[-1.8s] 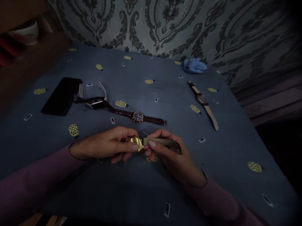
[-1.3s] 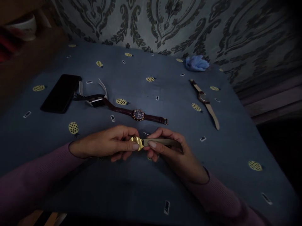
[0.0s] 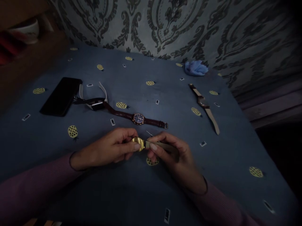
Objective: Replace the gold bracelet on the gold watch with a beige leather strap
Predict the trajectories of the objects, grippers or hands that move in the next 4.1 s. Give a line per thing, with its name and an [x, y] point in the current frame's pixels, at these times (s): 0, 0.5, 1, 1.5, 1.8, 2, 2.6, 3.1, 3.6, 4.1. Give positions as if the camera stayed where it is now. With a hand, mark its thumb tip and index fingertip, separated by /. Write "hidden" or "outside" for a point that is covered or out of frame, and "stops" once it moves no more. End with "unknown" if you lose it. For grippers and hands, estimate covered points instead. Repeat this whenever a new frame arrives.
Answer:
gold watch: [138, 144] [139, 145] [139, 145] [137, 144] [136, 145] [135, 145] [135, 145] [133, 144] stops
beige leather strap: [162, 146] [162, 146] [161, 147] [163, 148] [163, 150] [162, 150] [161, 153] [161, 155] [158, 153] [152, 150]
thin metal spring bar tool: [150, 133] [149, 135] [148, 137] [149, 135] [149, 138] [149, 140] [152, 145] [155, 149] [162, 147] [166, 155]
left hand: [143, 146]/[137, 150] [147, 145]/[139, 151] [147, 145]/[139, 152] [147, 147]/[142, 151] [149, 154]/[141, 152] [150, 152]/[143, 152] [149, 152]/[141, 155] [146, 152]/[140, 156] [143, 150]/[136, 152] [144, 149]/[136, 152]
right hand: [148, 145]/[148, 144] [148, 145]/[146, 143] [147, 146]/[146, 146] [147, 146]/[150, 145] [146, 147]/[151, 148] [145, 147]/[149, 148] [144, 149]/[147, 151] [144, 151]/[146, 153] [147, 162]/[149, 145] [164, 152]/[157, 146]

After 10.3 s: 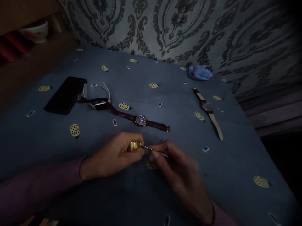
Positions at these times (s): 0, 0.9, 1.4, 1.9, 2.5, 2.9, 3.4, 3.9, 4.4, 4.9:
beige leather strap: [148, 152] [149, 154] [148, 153] [149, 154] [150, 156] [150, 156] [150, 159] [149, 158] stops
thin metal spring bar tool: [156, 151] [156, 152] [156, 152] [152, 152] [153, 154] [152, 153] [152, 156] [151, 155] stops
left hand: [146, 152]/[137, 156] [144, 153]/[136, 158] [144, 154]/[137, 159] [143, 154]/[136, 159] [148, 158]/[138, 160] [149, 158]/[139, 160] [147, 162]/[139, 163] [146, 162]/[138, 161] [147, 161]/[138, 160] [149, 160]/[140, 159]
right hand: [153, 151]/[150, 158] [155, 149]/[158, 158] [152, 151]/[156, 161] [153, 155]/[155, 166] [156, 157]/[158, 171] [155, 157]/[158, 170] [155, 159]/[157, 173] [155, 157]/[159, 173] stops

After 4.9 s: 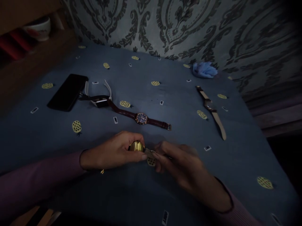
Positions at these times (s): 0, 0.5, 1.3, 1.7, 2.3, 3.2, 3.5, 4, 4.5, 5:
thin metal spring bar tool: [152, 151] [153, 152] [156, 151] [156, 151] [158, 151] [153, 149] [155, 150] [154, 150] [157, 148] [156, 148]
left hand: [149, 157]/[140, 156] [150, 159]/[141, 158] [152, 160]/[140, 157] [148, 165]/[141, 156] [145, 163]/[138, 154] [144, 160]/[141, 154] [145, 159]/[142, 154] [144, 158]/[143, 155] [148, 154]/[144, 152] [148, 154]/[148, 152]
right hand: [156, 154]/[160, 170] [157, 154]/[162, 170] [159, 153]/[170, 170] [160, 153]/[169, 171] [155, 151]/[165, 167] [158, 152]/[165, 169] [159, 152]/[167, 169] [158, 152]/[166, 168] [160, 149]/[170, 166] [159, 149]/[169, 165]

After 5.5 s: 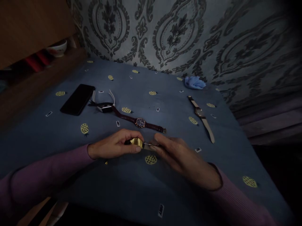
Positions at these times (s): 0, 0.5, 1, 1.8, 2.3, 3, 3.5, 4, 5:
left hand: [144, 149]/[143, 150] [144, 150]/[143, 150] [145, 151]/[144, 151] [146, 146]/[145, 146] [145, 145]/[144, 143] [145, 145]/[143, 143] [145, 144]/[143, 142] [146, 146]/[144, 147] [147, 143]/[142, 147]
right hand: [152, 146]/[160, 154] [155, 146]/[160, 160] [157, 148]/[161, 162] [156, 145]/[156, 155] [156, 145]/[153, 152] [155, 144]/[146, 145] [155, 144]/[146, 144] [155, 146]/[147, 150] [153, 143]/[148, 150]

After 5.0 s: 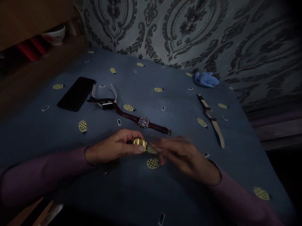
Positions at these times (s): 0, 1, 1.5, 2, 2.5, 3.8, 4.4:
beige leather strap: [152, 149] [150, 151] [151, 151] [149, 153] [146, 152] [147, 152] [145, 150]
thin metal spring bar tool: [153, 147] [151, 147] [152, 148] [149, 149] [147, 149] stops
left hand: [150, 148]/[145, 152] [146, 150]/[142, 153] [148, 150]/[143, 153] [146, 152]/[138, 152] [142, 152]/[135, 153] [147, 149]/[137, 152] [142, 150]/[133, 150]
right hand: [157, 148]/[151, 155] [159, 149]/[151, 157] [156, 149]/[152, 159] [153, 149]/[150, 159] [152, 151]/[143, 154] [151, 149]/[145, 156] [150, 149]/[143, 153]

